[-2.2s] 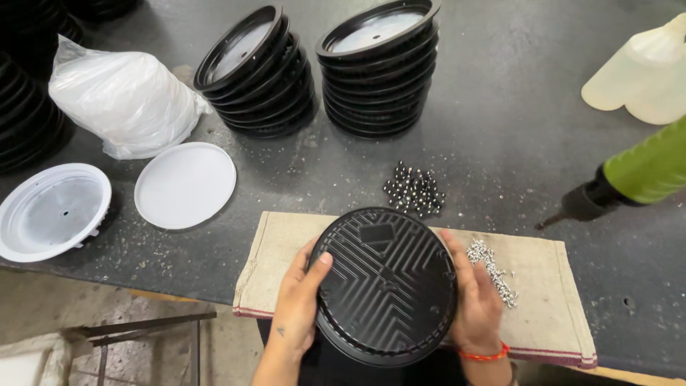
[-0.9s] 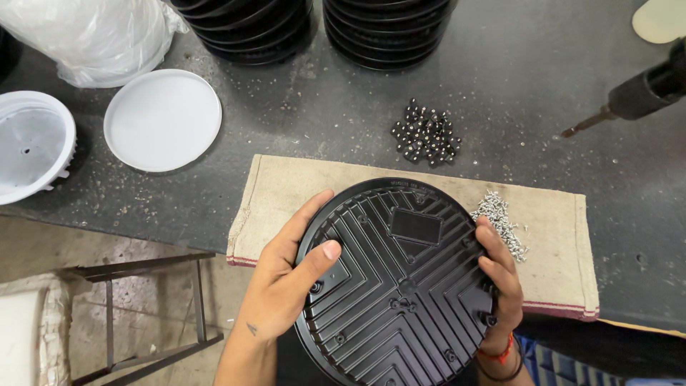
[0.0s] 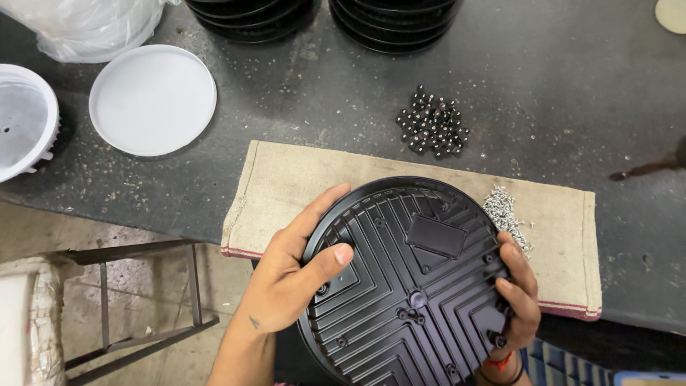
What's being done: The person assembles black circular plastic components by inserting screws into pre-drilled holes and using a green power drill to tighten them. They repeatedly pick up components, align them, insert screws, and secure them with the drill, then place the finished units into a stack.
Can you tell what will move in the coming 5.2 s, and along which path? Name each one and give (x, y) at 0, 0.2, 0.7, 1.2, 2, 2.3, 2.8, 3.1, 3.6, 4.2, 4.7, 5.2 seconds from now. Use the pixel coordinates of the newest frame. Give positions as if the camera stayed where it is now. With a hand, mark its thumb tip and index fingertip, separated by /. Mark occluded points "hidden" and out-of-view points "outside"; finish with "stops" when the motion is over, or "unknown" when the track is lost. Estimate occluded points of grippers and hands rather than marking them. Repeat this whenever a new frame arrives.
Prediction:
black round ribbed housing: (405, 289) (404, 292) (406, 299) (431, 276) (402, 267) (393, 273) (389, 278) (390, 279) (388, 283) (395, 302) (408, 329) (388, 277)
left hand: (347, 250)/(347, 192) (344, 253)/(346, 195) (329, 241)/(341, 188) (310, 250)/(344, 203) (93, 281)/(266, 217) (103, 271)/(253, 225) (143, 253)/(269, 226) (147, 255)/(274, 237) (87, 294)/(265, 238) outside/(308, 296) (324, 352)/(314, 312) outside/(443, 358)
right hand: (489, 308)/(498, 278) (481, 316)/(494, 285) (483, 303)/(491, 272) (508, 331)/(503, 295) (481, 310)/(449, 268) (485, 349)/(436, 286) outside/(454, 312) outside/(461, 371) outside/(475, 360) (567, 364)/(487, 312) (528, 380)/(533, 284) (372, 233)/(361, 183)

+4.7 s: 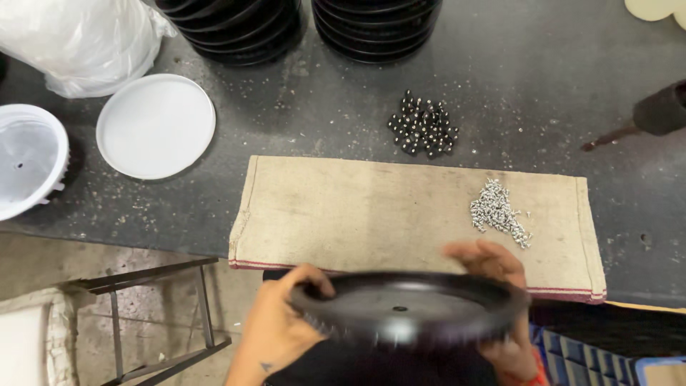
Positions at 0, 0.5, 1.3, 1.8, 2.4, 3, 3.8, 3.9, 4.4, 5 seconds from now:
black round ribbed housing: (407, 309) (385, 268) (371, 223) (392, 229) stops
green power drill: (659, 114) (659, 114) (671, 81) (603, 140) (542, 144) (534, 143) (535, 129) (550, 140) (601, 171) outside
left hand: (340, 323)/(328, 294) (443, 363)/(436, 323) (364, 253)/(332, 160) (365, 174)/(353, 145) (356, 111)/(355, 94) (352, 110)/(353, 97) (336, 114)/(340, 105) (338, 116)/(342, 108) (344, 138)/(343, 116) (459, 41)/outside
right hand: (488, 312)/(489, 247) (367, 222)/(355, 187) (645, 36)/(645, 3) (503, 119)/(525, 110) (427, 125)/(445, 118) (419, 126)/(438, 120) (431, 137)/(448, 130) (473, 146)/(492, 137) (616, 183)/(585, 143) (635, 221)/(638, 189)

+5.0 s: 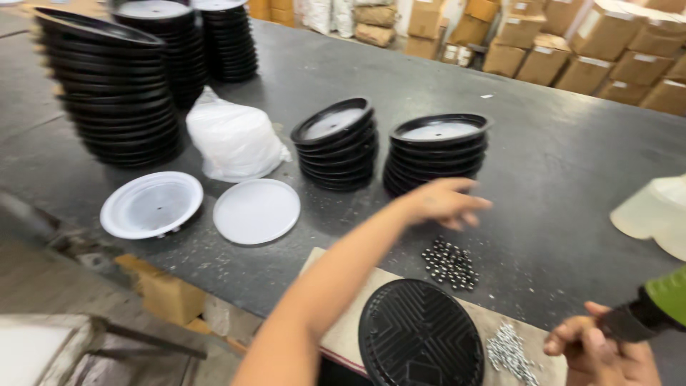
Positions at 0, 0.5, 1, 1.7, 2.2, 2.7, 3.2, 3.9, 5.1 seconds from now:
green power drill: (654, 308) (613, 301) (590, 304) (583, 303) (585, 307) (606, 302) (610, 297) (669, 206) (669, 206)
left hand: (483, 206)/(473, 185) (423, 231)/(401, 239) (416, 221)/(396, 180) (392, 265)/(378, 209) (389, 269)/(378, 218) (390, 267)/(379, 218) (392, 267)/(380, 217) (393, 266)/(381, 217) (388, 270)/(381, 241)
right hand: (592, 333)/(591, 313) (564, 323)/(566, 298) (560, 324)/(560, 291) (558, 327)/(560, 296) (545, 336)/(544, 315) (545, 344)/(545, 321) (544, 342)/(541, 316) (544, 344)/(544, 319) (550, 362)/(558, 356)

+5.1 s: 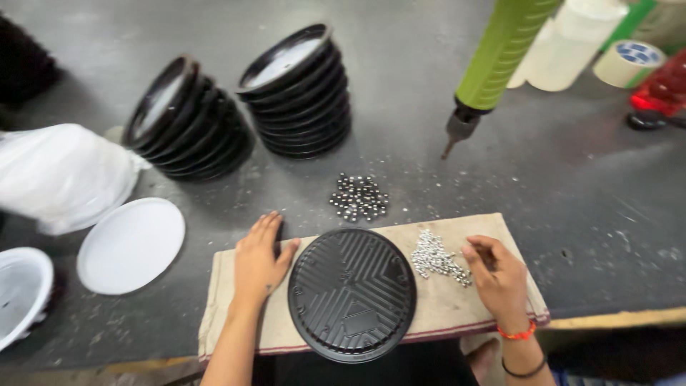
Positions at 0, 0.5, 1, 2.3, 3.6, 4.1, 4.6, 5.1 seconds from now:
black round ribbed housing: (352, 294) (352, 294) (352, 294) (343, 292) (338, 316) (345, 326) (333, 319) (319, 319)
stack of black round housings: (300, 99) (306, 92) (344, 58) (322, 115) stops
left hand: (296, 240)/(277, 214) (254, 96)/(251, 101) (284, 52)/(279, 68) (296, 321)/(287, 298) (233, 316)/(247, 297) (199, 320)/(240, 304) (195, 310)/(233, 293) (196, 306)/(232, 290)
right hand: (466, 249)/(471, 239) (462, 224)/(466, 215) (435, 198)/(440, 193) (453, 247)/(456, 241) (405, 315)/(390, 292) (425, 349)/(414, 316) (395, 379)/(392, 313) outside/(372, 313)

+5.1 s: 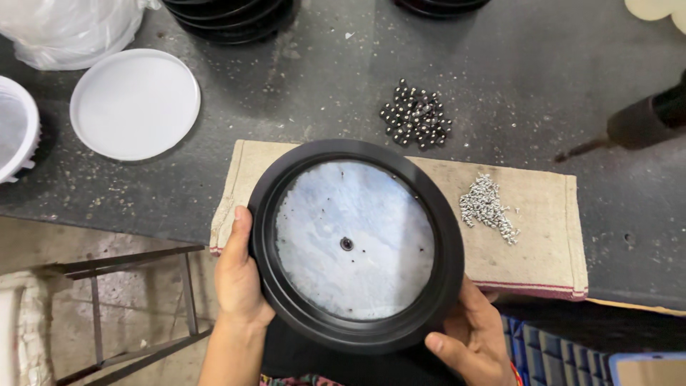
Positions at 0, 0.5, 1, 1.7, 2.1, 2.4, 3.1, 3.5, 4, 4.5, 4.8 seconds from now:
black round ribbed housing: (356, 246) (359, 240) (370, 233) (387, 220) (383, 221) (381, 222) (379, 229) (382, 235) (403, 243) (410, 249) (407, 250)
left hand: (240, 211)/(277, 200) (245, 211)/(277, 196) (245, 209)/(282, 186) (211, 221)/(293, 181) (192, 235)/(292, 182) (177, 244)/(291, 184) (166, 255)/(290, 186) (167, 268)/(290, 196) (219, 290)/(304, 206) (227, 360)/(337, 207) (217, 345)/(326, 213)
right hand: (431, 338)/(431, 262) (444, 335)/(440, 256) (464, 327)/(449, 253) (464, 312)/(446, 240) (457, 306)/(439, 238) (457, 306)/(434, 242) (452, 307)/(436, 239) (455, 304)/(444, 244) (490, 256)/(470, 234) (486, 249)/(449, 232) (486, 250)/(449, 228)

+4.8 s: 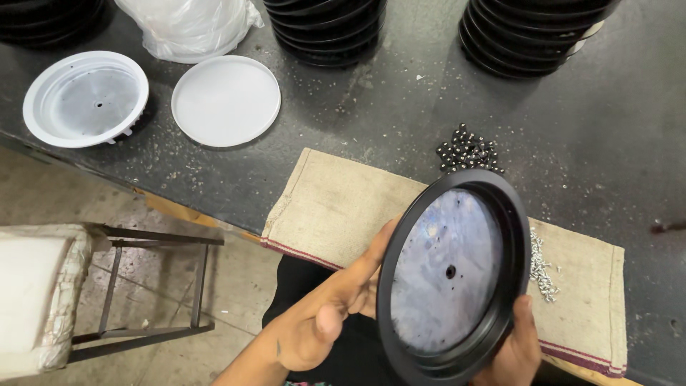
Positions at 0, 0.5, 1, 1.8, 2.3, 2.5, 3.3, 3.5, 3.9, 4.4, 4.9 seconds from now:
black round ribbed housing: (453, 279) (423, 273) (197, 234) (73, 91) (82, 86) (90, 80) hidden hidden hidden hidden hidden
stack of black round housings: (531, 34) (531, 34) (531, 34) (531, 34) (531, 34) (531, 34) outside outside (530, 17) (548, 32) (548, 32)
left hand: (320, 308)/(396, 224) (347, 255)/(353, 206) (135, 254)/(132, 230) (38, 107)/(7, 123) (42, 97)/(28, 137) (74, 93)/(20, 128) (474, 39)/(461, 41) (482, 50)/(469, 46) (470, 80)/(473, 83) outside outside
right hand: (527, 299)/(489, 270) (502, 305)/(494, 273) (496, 278)/(492, 255) (486, 274)/(485, 255) (479, 279)/(480, 260) (476, 281)/(478, 261) (467, 283)/(469, 264) (467, 283)/(467, 264) (469, 285)/(470, 267) (473, 288)/(475, 269) (476, 291)/(476, 274)

